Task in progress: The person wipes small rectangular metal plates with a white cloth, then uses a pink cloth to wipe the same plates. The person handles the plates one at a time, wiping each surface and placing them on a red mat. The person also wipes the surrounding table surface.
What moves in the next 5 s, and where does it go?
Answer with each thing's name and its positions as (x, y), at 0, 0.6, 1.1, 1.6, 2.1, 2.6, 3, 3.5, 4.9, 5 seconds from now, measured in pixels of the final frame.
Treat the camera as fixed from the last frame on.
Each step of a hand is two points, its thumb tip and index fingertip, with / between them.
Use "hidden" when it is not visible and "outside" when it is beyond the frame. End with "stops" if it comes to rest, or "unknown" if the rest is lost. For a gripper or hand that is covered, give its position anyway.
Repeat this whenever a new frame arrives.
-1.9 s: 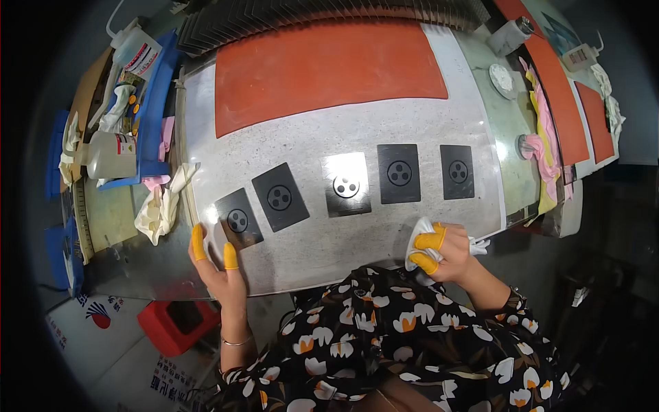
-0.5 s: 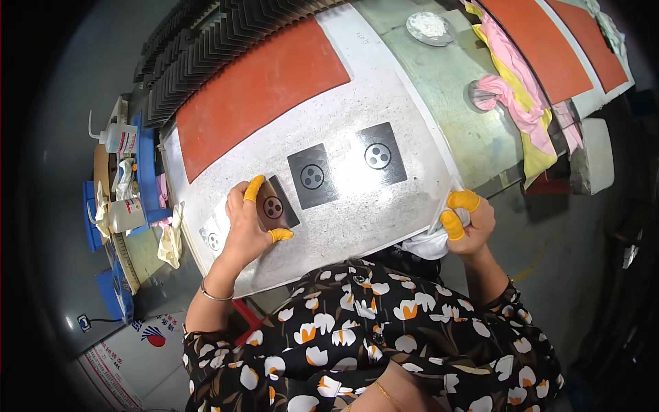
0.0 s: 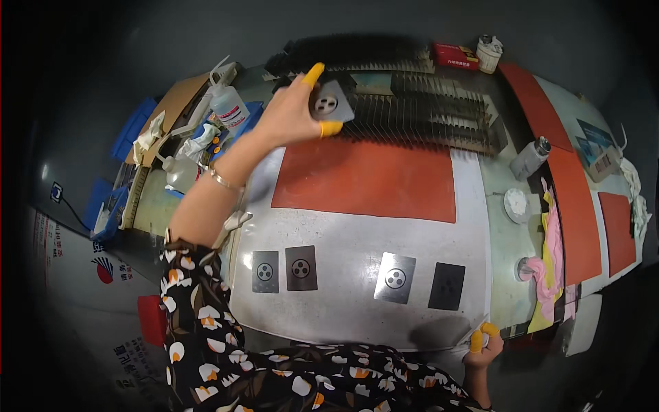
metal plate with round three-dot mark: (447, 286) (447, 286) (447, 286) (447, 286) (447, 289) (382, 93) hidden hidden hidden hidden
white cloth: (481, 339) (464, 353) (459, 349) (460, 347) (489, 315) (490, 314) (491, 317) (498, 316) (514, 312) (515, 310)
left hand: (340, 127)/(324, 73) (388, 98)/(392, 78) (381, 296)/(404, 231) (388, 303)/(406, 250) (437, 323)/(444, 272) (381, 117)/(372, 65) (388, 95)/(388, 77) (357, 106)/(354, 65) (260, 299)/(260, 248) (261, 301)/(261, 250)
right hand: (474, 332)/(479, 329) (478, 336)/(487, 335) (475, 329)/(481, 327) (466, 328)/(474, 323) (482, 276)/(490, 270) (490, 273)/(497, 271) (497, 278)/(504, 277) (510, 272)/(513, 267) (526, 264)/(528, 260) (526, 263)/(529, 260)

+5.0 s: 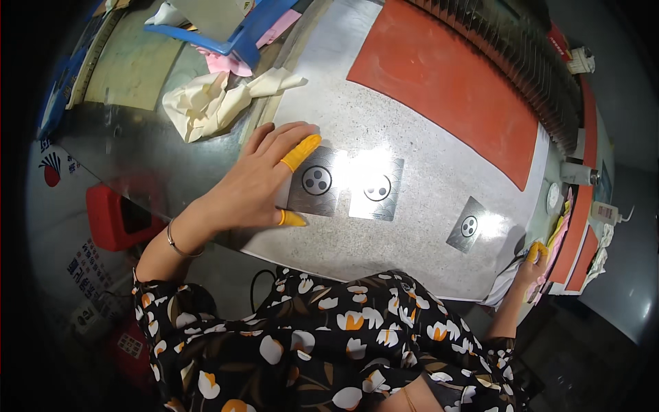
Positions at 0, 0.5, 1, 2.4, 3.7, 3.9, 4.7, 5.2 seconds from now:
metal plate with round three-dot mark: (316, 180) (341, 133) hidden hidden hidden hidden hidden hidden
metal plate with round three-dot mark: (377, 187) (377, 187) (377, 187) (377, 186) (433, 93) outside hidden hidden
left hand: (292, 217)/(317, 142) (315, 169)/(355, 78) (493, 9)/outside (349, 221)/(395, 144) (406, 118)/(453, 33) outside (559, 34)/(569, 9) (437, 248)/(474, 192)

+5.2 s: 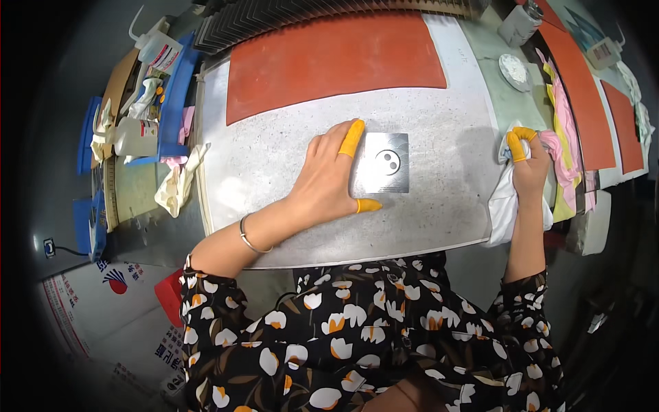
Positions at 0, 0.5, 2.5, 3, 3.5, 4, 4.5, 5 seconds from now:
white cloth: (504, 198) (503, 196) (501, 188) (504, 192) (606, 223) (619, 158) (609, 155) (609, 155)
left hand: (374, 203)/(359, 128) (381, 201)/(372, 127) outside outside outside outside (295, 203)/(285, 177) (165, 196)/(164, 191)
right hand: (510, 136)/(512, 132) (511, 138)/(514, 134) (513, 145)/(517, 144) (513, 152)/(517, 152) (602, 182)/(602, 183) (593, 120)/(592, 114) (602, 113)/(603, 103) (376, 183)/(371, 160)

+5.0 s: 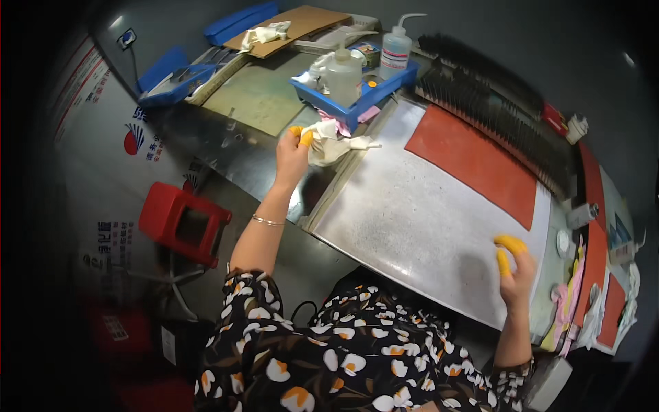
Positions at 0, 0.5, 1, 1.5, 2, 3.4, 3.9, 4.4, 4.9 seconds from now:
cream cloth: (329, 144) (412, 218) (451, 235) (483, 236) (497, 229) (606, 279) (601, 220) (614, 249) (517, 248)
metal plate with round three-dot mark: hidden hidden hidden hidden hidden hidden hidden (447, 84) (483, 251)
left hand: (309, 136)/(307, 132) (387, 188)/(394, 191) (437, 234)/(443, 223) (480, 227)/(484, 224) (479, 191)/(481, 202) (482, 80)/(478, 73) (471, 76)/(466, 70) (434, 61)/(441, 65) (486, 224)/(500, 242)
right hand: (497, 252)/(502, 239) (435, 201)/(429, 199) (458, 226)/(450, 217) (492, 231)/(479, 237) (511, 235)/(505, 233) (617, 263)/(613, 260) (598, 236)/(596, 226) (612, 250)/(610, 249) (517, 260)/(515, 256)

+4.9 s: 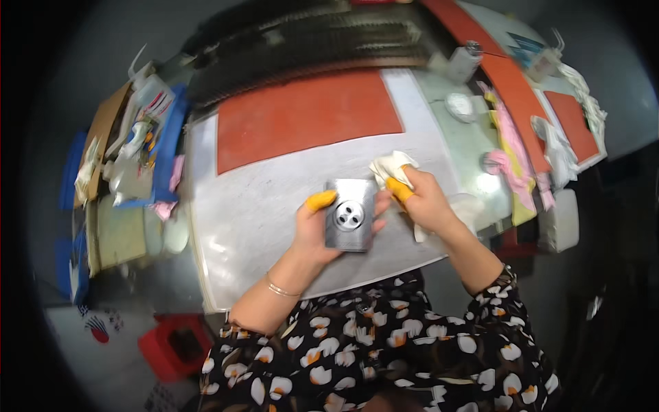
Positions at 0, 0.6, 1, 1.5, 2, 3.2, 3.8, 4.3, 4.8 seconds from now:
cream cloth: (394, 170) (483, 116) (440, 139) (355, 214) (326, 222) (312, 225) (350, 191) (346, 188) (403, 146)
metal plate with round three-dot mark: (349, 215) (304, 205) (329, 196) (315, 249) hidden (285, 201) (282, 210) (320, 220) (239, 138)
left hand: (326, 190)/(365, 184) (285, 191)/(310, 183) (345, 209)/(356, 188) (341, 262)/(353, 245) (353, 268)/(363, 259) (263, 179)/(295, 170) (273, 181)/(298, 170) (330, 224)/(329, 211) (241, 117)/(240, 121)
right hand: (405, 181)/(400, 178) (477, 117)/(479, 110) (443, 158)/(434, 142) (362, 250)/(350, 236) (347, 256)/(346, 238) (325, 242)/(304, 236) (351, 212)/(339, 195) (352, 215)/(344, 210) (403, 145)/(394, 143)

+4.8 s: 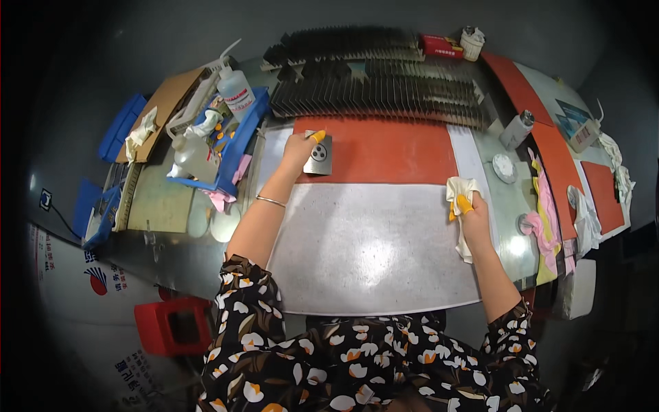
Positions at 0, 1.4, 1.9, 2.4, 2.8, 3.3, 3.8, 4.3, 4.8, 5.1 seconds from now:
cream cloth: (460, 198) (556, 124) (574, 136) (444, 221) (420, 236) (394, 249) (397, 243) (429, 230) (407, 232) (402, 254)
metal plate with round three-dot mark: (318, 153) (317, 173) stops
metal plate with round three-dot mark: hidden hidden (370, 159) (378, 244) (360, 265) (371, 273) (376, 271) (360, 258) (359, 248) (365, 252)
left hand: (322, 135)/(318, 138) (329, 44)/(324, 45) (359, 146)/(380, 147) (368, 252)/(402, 231) (374, 283)/(390, 257) (393, 290)/(402, 282) (389, 286)/(392, 288) (375, 266)/(384, 260) (350, 214)/(384, 238) (360, 217)/(388, 240)
right hand: (461, 197)/(453, 194) (560, 140)/(557, 134) (565, 150)/(564, 142) (440, 245)/(431, 227) (410, 266)/(399, 248) (403, 279)/(398, 268) (404, 269)/(392, 257) (415, 255)/(419, 247) (398, 239)/(393, 248) (399, 239)/(387, 249)

